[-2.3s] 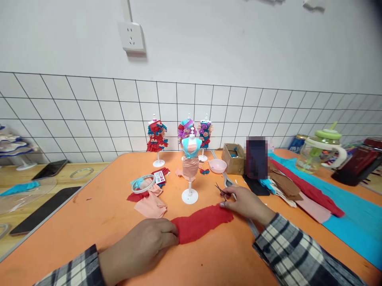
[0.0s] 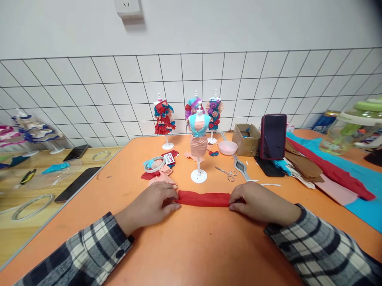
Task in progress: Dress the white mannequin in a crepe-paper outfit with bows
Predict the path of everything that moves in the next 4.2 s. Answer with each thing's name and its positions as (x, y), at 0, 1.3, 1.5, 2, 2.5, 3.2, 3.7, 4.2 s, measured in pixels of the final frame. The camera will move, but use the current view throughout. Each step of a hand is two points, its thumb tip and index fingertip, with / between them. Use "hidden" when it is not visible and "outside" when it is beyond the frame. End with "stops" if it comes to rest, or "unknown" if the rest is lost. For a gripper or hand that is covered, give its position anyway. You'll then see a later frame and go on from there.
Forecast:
left hand: (179, 205)/(177, 204) (217, 268)/(220, 218) (217, 270)/(220, 218) (200, 236)/(209, 211) (195, 231)/(207, 209) (197, 238)/(208, 210) unknown
right hand: (232, 206)/(232, 211) (237, 208)/(238, 205) (233, 202)/(238, 204) (236, 201)/(241, 204) (232, 202)/(238, 199) (221, 237)/(210, 206) (243, 215)/(233, 196) (231, 198)/(236, 199)

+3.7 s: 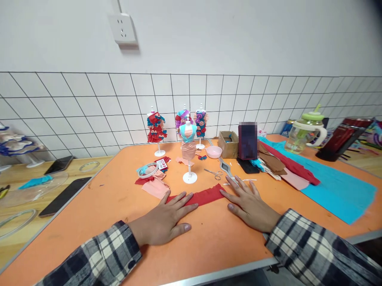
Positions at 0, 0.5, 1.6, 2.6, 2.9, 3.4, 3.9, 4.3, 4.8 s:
red crepe-paper strip: (201, 198) (201, 197) (185, 198) (192, 199) (192, 202) (199, 199) (201, 200) stops
right hand: (229, 205)/(221, 192) (219, 193)/(223, 194) (199, 218)/(189, 200) (211, 197)/(210, 202) (212, 195)/(206, 195) (210, 196)/(201, 189) (210, 197)/(201, 188) (215, 192)/(212, 185) (214, 195)/(210, 186)

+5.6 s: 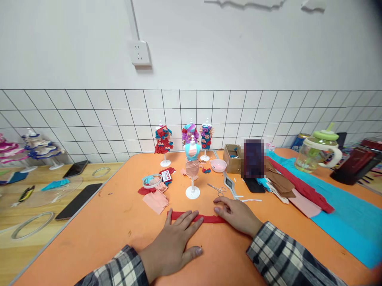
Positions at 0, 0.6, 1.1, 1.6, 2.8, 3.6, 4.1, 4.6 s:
red crepe-paper strip: (205, 219) (204, 215) (197, 214) (197, 216) (195, 212) (193, 212) (193, 215) (189, 219)
right hand: (216, 207)/(215, 204) (217, 214)/(215, 209) (211, 219)/(205, 207) (217, 237)/(209, 214) (221, 217)/(214, 202) (217, 238)/(208, 213) (216, 242)/(209, 214) (214, 232)/(207, 217)

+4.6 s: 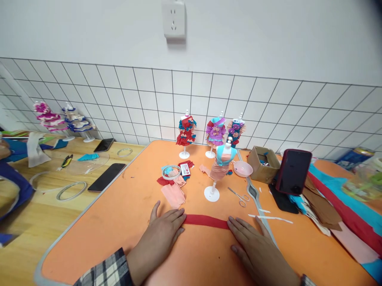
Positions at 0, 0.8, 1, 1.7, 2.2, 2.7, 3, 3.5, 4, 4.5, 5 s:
red crepe-paper strip: (207, 221) (199, 220) (198, 219) (185, 248) (199, 229) (202, 211) (213, 204) (221, 201) (221, 169) (220, 167) (231, 174)
left hand: (183, 225)/(188, 218) (196, 226)/(195, 220) (194, 219)/(193, 223) (202, 221)/(199, 223) (217, 218)/(218, 221) (192, 194)/(192, 179) (204, 206)/(204, 204) (218, 191)/(218, 193) (205, 161)/(212, 142) (219, 162)/(222, 163) (219, 165)/(223, 159)
right hand: (233, 244)/(226, 223) (206, 223)/(204, 227) (202, 223)/(200, 224) (224, 226)/(205, 250) (188, 268)/(171, 278) (221, 210)/(218, 212) (230, 204)/(229, 208) (220, 188)/(217, 187) (225, 169)/(221, 171) (225, 167)/(224, 172) (230, 175)/(228, 175)

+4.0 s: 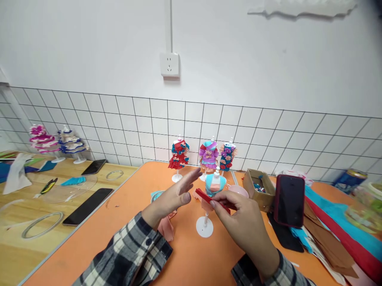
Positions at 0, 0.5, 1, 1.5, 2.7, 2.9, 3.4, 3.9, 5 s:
red crepe-paper strip: (212, 202) (212, 199) (223, 207) (219, 199) (211, 216) (210, 206) (223, 201) (222, 206) (213, 221)
white mannequin in pink and blue outfit: (210, 199) (210, 200) (213, 203) (207, 202) (207, 219) (206, 211) (207, 207) (206, 209) (207, 225)
left hand: (192, 196)/(202, 170) (210, 193)/(214, 193) (210, 197)/(215, 188) (203, 192)/(213, 195) (215, 204)/(219, 217) (207, 191)/(213, 192) (207, 200)/(207, 181) (208, 200)/(206, 182) (205, 214)/(212, 198)
right hand: (215, 202)/(212, 204) (217, 200)/(215, 205) (221, 209)/(220, 208) (226, 198)/(225, 203) (215, 216)/(214, 208) (213, 209)/(212, 198) (215, 199)/(217, 199) (222, 206)/(217, 209) (221, 220)/(224, 219)

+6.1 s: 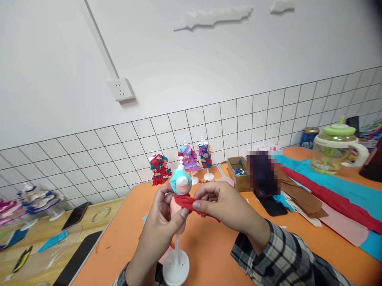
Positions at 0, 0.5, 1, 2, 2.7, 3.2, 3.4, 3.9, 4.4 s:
red crepe-paper strip: (187, 203) (189, 203) (188, 205) (185, 204) (182, 208) (185, 220) (186, 222) (185, 197) (182, 203)
white mannequin in pink and blue outfit: (180, 208) (183, 210) (186, 212) (177, 209) (178, 216) (185, 225) (187, 218) (182, 205) (181, 211)
left hand: (189, 208)/(180, 190) (182, 210)/(185, 189) (177, 205)/(190, 196) (175, 199)/(171, 191) (172, 205)/(181, 198) (175, 213)/(186, 205) (178, 207)/(187, 200) (177, 201)/(181, 187) (175, 202)/(181, 187)
right hand: (191, 208)/(191, 205) (193, 203)/(196, 203) (193, 201)/(188, 201) (193, 204)/(191, 212) (191, 207)/(190, 214) (189, 217)/(190, 212) (185, 222)/(187, 208) (185, 207)/(186, 187) (189, 212)/(180, 198)

